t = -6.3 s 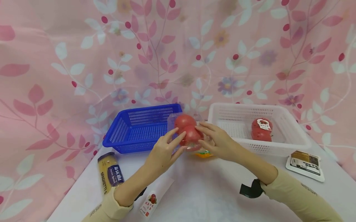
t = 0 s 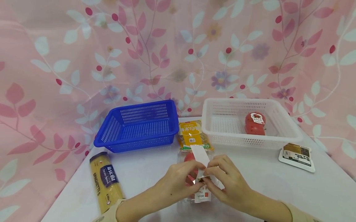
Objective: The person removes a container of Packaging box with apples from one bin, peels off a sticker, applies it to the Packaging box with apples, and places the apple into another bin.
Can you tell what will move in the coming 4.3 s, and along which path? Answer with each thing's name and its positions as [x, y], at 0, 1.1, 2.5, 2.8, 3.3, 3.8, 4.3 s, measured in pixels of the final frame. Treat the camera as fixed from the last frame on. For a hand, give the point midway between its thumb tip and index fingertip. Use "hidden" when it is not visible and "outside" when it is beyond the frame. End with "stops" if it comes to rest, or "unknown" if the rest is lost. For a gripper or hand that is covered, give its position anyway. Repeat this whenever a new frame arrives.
red and white fruit sticker: [202, 189] hidden [196, 169] [196, 169] [194, 166] [194, 166] [195, 174]
white sticker backing strip: [200, 158] [161, 151] [151, 200] [151, 194] [151, 182] stops
left hand: [204, 179] [167, 164] [162, 177] [183, 178] [201, 190] [201, 191] [200, 195]
right hand: [203, 178] [198, 185] [194, 161] [192, 162] [192, 161] [191, 162] [190, 171]

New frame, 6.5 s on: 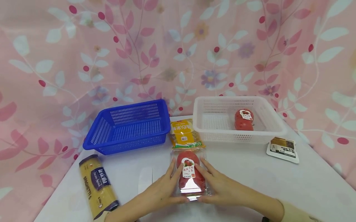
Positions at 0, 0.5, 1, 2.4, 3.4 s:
clear plastic box of red apples: [190, 173] [192, 173] [201, 154] [217, 111] [217, 121]
red and white fruit sticker: [188, 168] [192, 168] [199, 148] [216, 103] [216, 114]
left hand: [185, 181] [191, 182] [199, 165] [215, 112] [216, 118]
right hand: [196, 182] [196, 180] [204, 163] [219, 111] [218, 115]

